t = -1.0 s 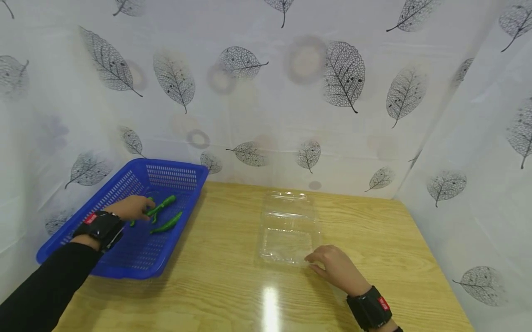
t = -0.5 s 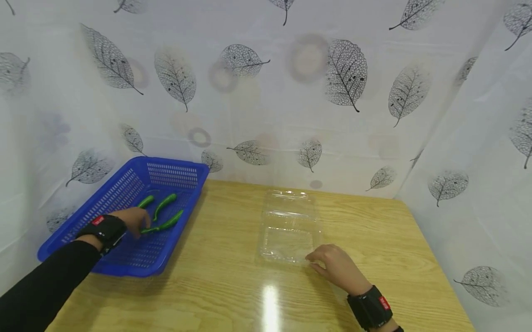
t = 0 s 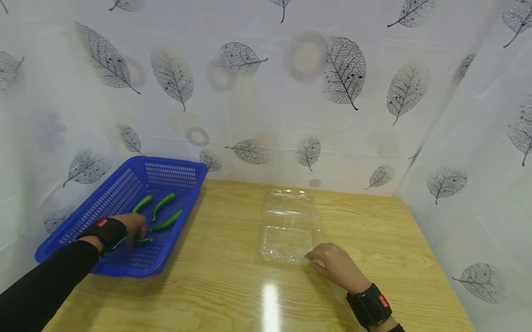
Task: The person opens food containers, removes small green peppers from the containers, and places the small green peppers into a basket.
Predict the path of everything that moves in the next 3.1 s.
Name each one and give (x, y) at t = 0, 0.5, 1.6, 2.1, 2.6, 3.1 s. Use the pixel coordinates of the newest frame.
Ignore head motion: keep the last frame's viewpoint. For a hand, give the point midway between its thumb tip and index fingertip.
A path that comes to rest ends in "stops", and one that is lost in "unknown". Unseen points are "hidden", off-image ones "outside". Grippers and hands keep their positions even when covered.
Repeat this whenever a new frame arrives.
left hand: (133, 242) (132, 244) (135, 241) (135, 237) (145, 210) unknown

